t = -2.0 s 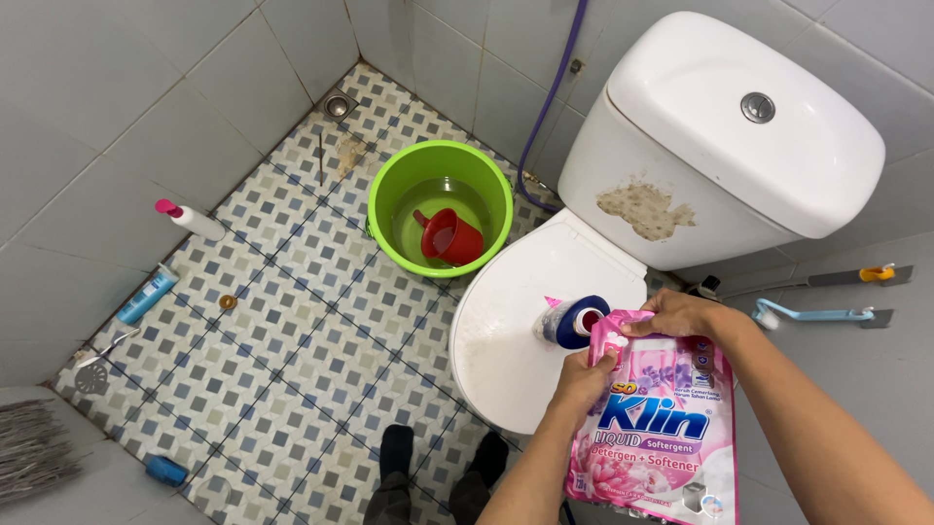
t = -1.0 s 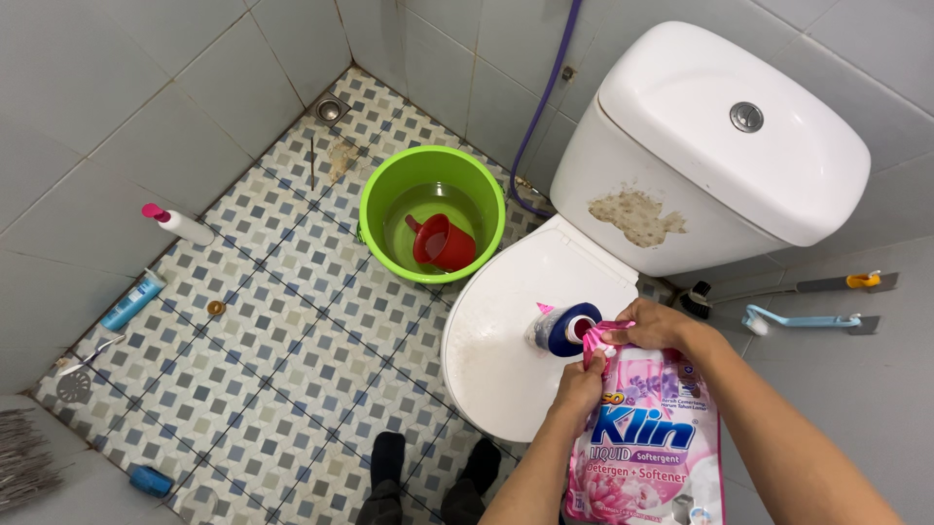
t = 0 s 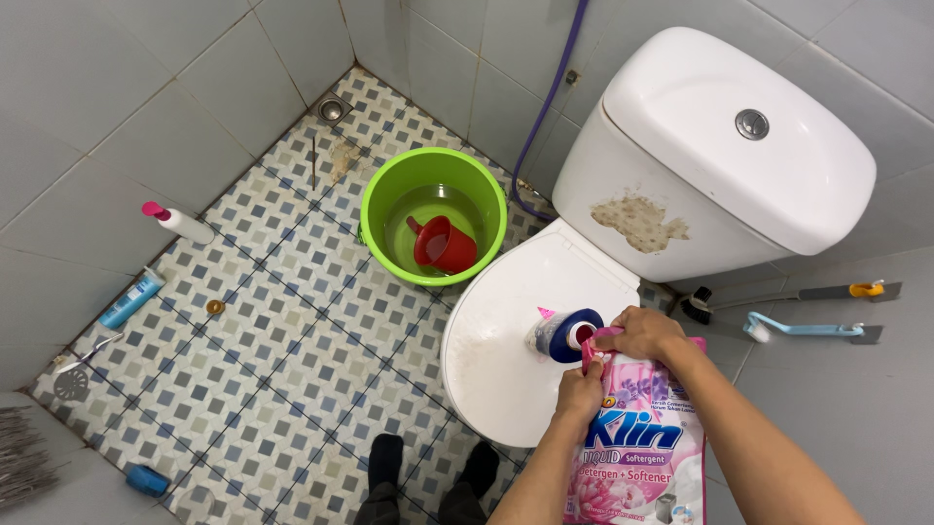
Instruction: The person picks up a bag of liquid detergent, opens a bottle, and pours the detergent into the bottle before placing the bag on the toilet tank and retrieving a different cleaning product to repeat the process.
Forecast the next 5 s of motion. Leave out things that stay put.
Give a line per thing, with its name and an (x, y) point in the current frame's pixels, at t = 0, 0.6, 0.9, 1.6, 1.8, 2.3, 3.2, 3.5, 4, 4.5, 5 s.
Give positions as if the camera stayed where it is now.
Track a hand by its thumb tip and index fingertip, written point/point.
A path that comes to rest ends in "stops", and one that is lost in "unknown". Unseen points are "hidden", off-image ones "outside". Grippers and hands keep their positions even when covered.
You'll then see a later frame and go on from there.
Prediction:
pink So Klin detergent pouch: (636, 433) (635, 435) (640, 435) (745, 369) (742, 295) (691, 223) (695, 193) stops
dark blue bottle: (563, 335) (563, 335) (563, 335) (563, 335) (573, 320) (584, 315) (584, 315) (584, 315) (596, 292) (594, 329) (582, 387)
left hand: (597, 357)/(609, 384) (603, 363)/(606, 381) (608, 364)/(608, 386) (580, 382)/(556, 364) (596, 341)/(550, 312) (605, 242)/(594, 237) (590, 264)/(586, 259) (556, 293)/(555, 280) (588, 326)/(571, 276) (597, 364)/(581, 308) (583, 445)/(571, 363)
right hand: (595, 344)/(617, 329) (599, 348)/(628, 343) (607, 352)/(633, 353) (737, 329)/(737, 329) (717, 267)/(720, 260) (663, 222)/(659, 219) (667, 232)/(674, 192) (642, 282)/(651, 248) (598, 320)/(602, 258) (595, 356)/(599, 305) (582, 425)/(593, 349)

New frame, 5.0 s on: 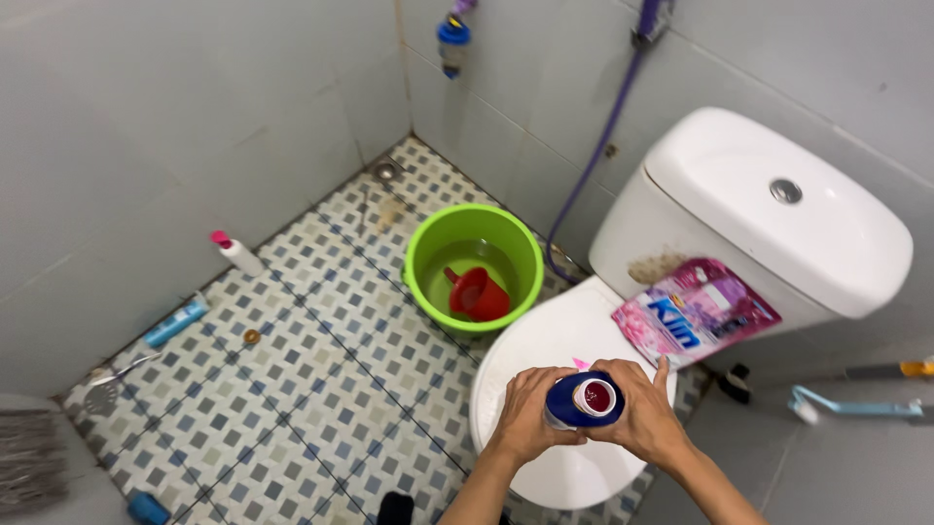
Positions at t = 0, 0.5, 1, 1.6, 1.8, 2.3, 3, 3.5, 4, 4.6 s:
dark blue bottle: (582, 401) (385, 375) (192, 356) (212, 324) (227, 304) (241, 279) (256, 287) (254, 282) (254, 282) (255, 297)
gold bottle cap: (251, 337) (251, 337) (251, 337) (251, 337) (251, 337) (251, 337) (251, 337) (252, 294) (254, 252) (234, 283)
left hand: (581, 452)/(574, 377) (422, 414)/(394, 339) (262, 388)/(213, 324) (269, 355)/(223, 327) (278, 338)/(237, 316) (279, 303)/(248, 285) (289, 301)/(259, 287) (298, 339)/(258, 337) (267, 303)/(235, 298) (270, 317)/(254, 304)
right hand: (581, 436)/(593, 368) (412, 419)/(415, 320) (248, 390)/(237, 278) (256, 359)/(232, 281) (265, 340)/(249, 268) (271, 306)/(263, 250) (290, 305)/(278, 253) (353, 309)/(350, 299) (284, 253)/(288, 241) (267, 286)/(246, 279)

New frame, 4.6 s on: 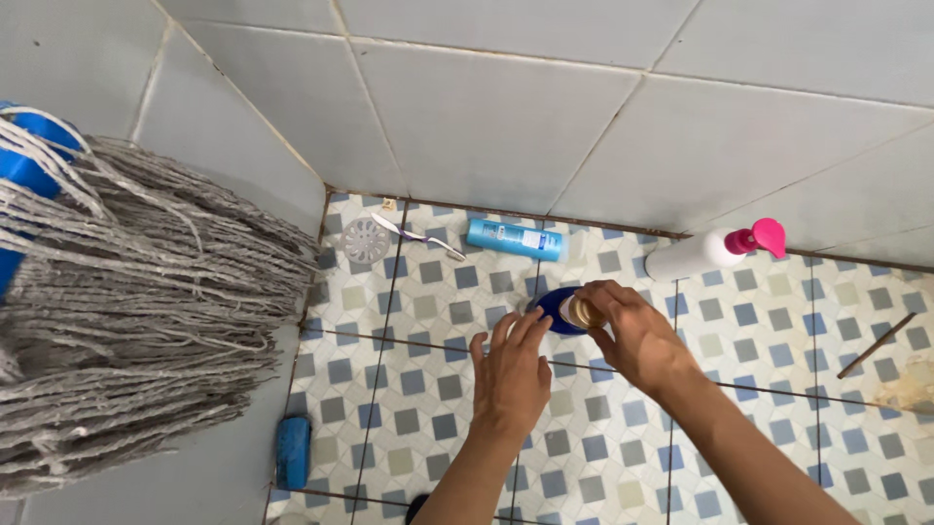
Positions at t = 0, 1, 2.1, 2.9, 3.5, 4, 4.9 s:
dark blue bottle: (555, 312) (522, 275) stops
gold bottle cap: (587, 311) (533, 262) stops
left hand: (541, 363)/(543, 319) (525, 374)/(532, 318) (594, 339)/(573, 343) unknown
right hand: (595, 329)/(583, 290) (589, 351)/(630, 333) (664, 345)/(663, 303) unknown

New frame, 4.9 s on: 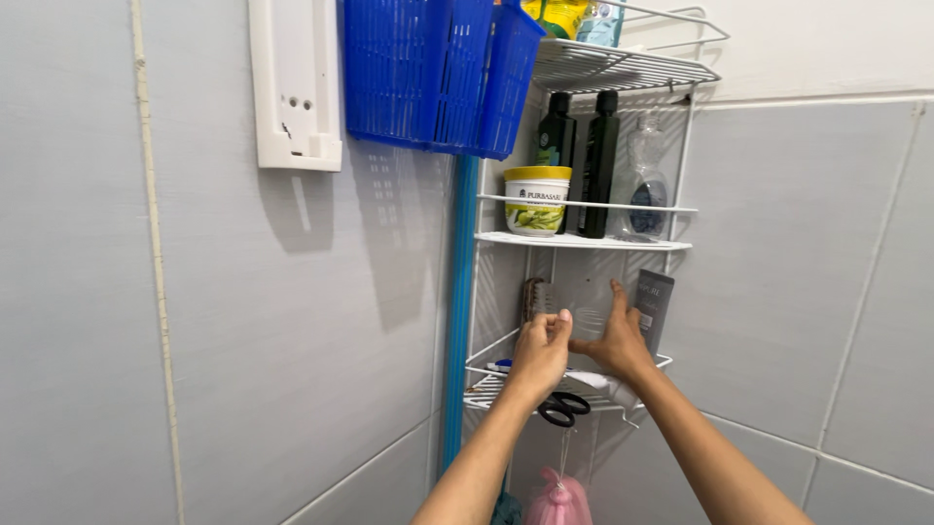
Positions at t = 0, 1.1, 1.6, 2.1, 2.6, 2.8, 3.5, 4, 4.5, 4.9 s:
translucent plastic jar: (587, 335) outside hidden hidden hidden hidden hidden hidden hidden hidden
left hand: (566, 311)/(559, 322) outside outside unknown
right hand: (566, 346)/(617, 280) outside unknown

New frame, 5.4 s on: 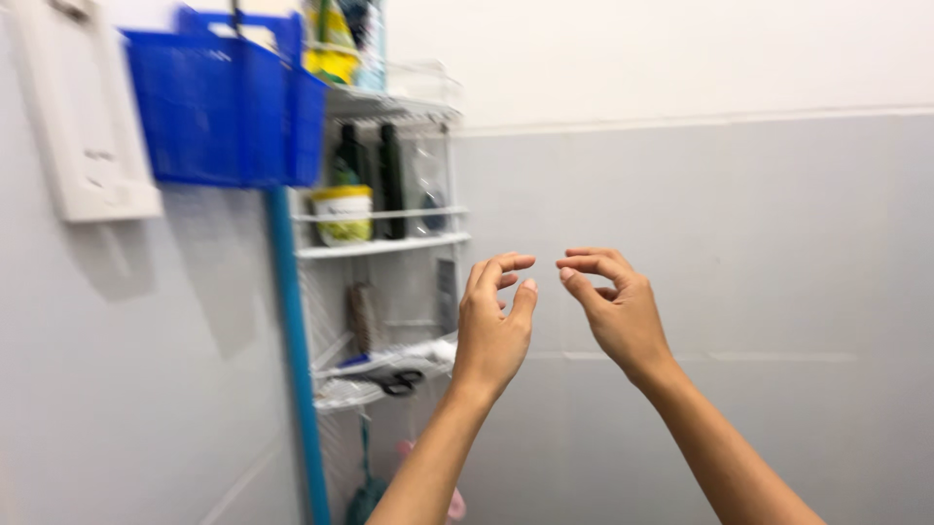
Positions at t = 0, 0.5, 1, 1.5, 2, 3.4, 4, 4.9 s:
yellow Mama Lemon soap pouch: (330, 44) (330, 44) (353, 0) (347, 13) (353, 20) (583, 206) (607, 360) (505, 491)
left hand: (530, 281)/(531, 260) (423, 192)/(417, 171) (402, 166)/(394, 138) (384, 128)/(345, 69) (376, 128)/(320, 76) (472, 178)/(477, 187) (527, 314)/(541, 320) (455, 437)/(465, 443)
right hand: (568, 268)/(559, 267) (428, 141)/(429, 127) (327, 1)/outside (336, 3)/(337, 2) outside (613, 196)/(602, 202) (645, 357)/(634, 342) (534, 412)/(523, 398)

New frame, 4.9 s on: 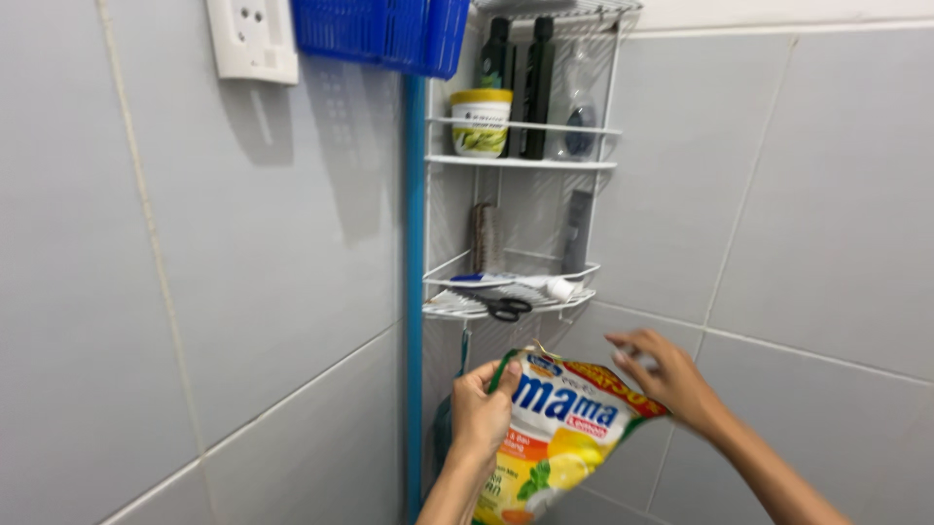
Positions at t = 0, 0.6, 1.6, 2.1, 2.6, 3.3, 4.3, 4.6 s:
yellow Mama Lemon soap pouch: (552, 435) (472, 446) (522, 444) (542, 440) (547, 447) (556, 458) (562, 460) (556, 446)
black-handled scissors: (492, 303) (477, 312) (556, 418) (579, 425) (592, 426) (595, 434) (577, 422) (566, 392)
left hand: (518, 360)/(528, 370) (434, 378)/(441, 388) (494, 375)/(501, 385) (513, 373)/(518, 378) (525, 379)/(531, 387) (534, 391)/(541, 398) (537, 389)/(543, 394) (529, 384)/(537, 388)
right hand: (617, 359)/(608, 340) (509, 297)/(516, 295) (608, 396)/(606, 354) (616, 429)/(610, 356) (635, 421)/(632, 379) (629, 441)/(632, 399) (612, 429)/(620, 410) (592, 383)/(595, 361)

